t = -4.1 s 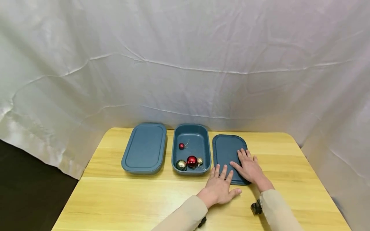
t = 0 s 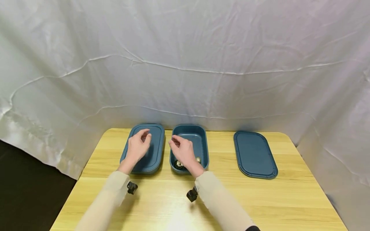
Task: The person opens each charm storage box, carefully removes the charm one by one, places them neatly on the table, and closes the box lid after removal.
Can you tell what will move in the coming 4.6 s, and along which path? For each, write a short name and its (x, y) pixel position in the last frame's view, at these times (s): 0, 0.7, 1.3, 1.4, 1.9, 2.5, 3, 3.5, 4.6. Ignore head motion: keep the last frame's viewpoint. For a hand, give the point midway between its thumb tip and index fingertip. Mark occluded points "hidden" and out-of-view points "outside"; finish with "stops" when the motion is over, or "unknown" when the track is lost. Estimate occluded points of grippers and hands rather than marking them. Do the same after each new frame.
left hand: (151, 132) (133, 138) (128, 143) stops
right hand: (171, 138) (160, 144) (159, 148) (160, 148) (161, 151) (160, 150) (161, 151) (161, 151) (161, 147)

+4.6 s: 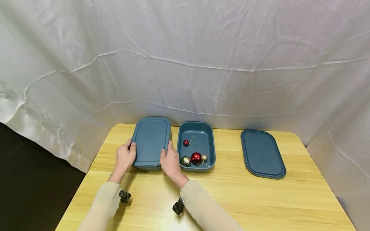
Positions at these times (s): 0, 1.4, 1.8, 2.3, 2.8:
blue plastic box lid: (151, 141) (164, 136) (173, 135) (182, 135) (193, 135)
left hand: (133, 139) (146, 134) (155, 134) (165, 134) (176, 133)
right hand: (168, 144) (183, 139) (192, 138) (202, 138) (212, 139)

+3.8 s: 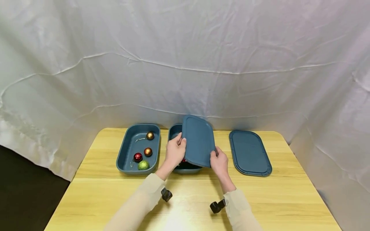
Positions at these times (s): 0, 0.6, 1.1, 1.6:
blue plastic box lid: (199, 141) (202, 143) (203, 145) (205, 148)
left hand: (185, 134) (190, 134) (194, 136) (198, 138)
right hand: (216, 148) (216, 150) (212, 140) (205, 128)

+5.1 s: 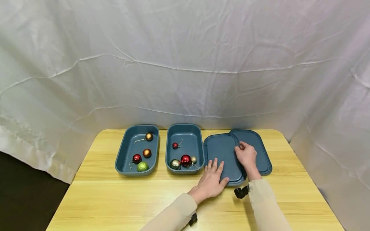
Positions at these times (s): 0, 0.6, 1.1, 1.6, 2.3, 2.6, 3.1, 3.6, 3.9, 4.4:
blue plastic box lid: (224, 158) (223, 160) (223, 160) (222, 161) (219, 160) (218, 159) (217, 159) (217, 158) (217, 157) (217, 153)
right hand: (240, 144) (240, 146) (237, 148) (230, 151) (227, 150) (226, 151) (225, 150) (224, 150) (221, 151) (221, 148)

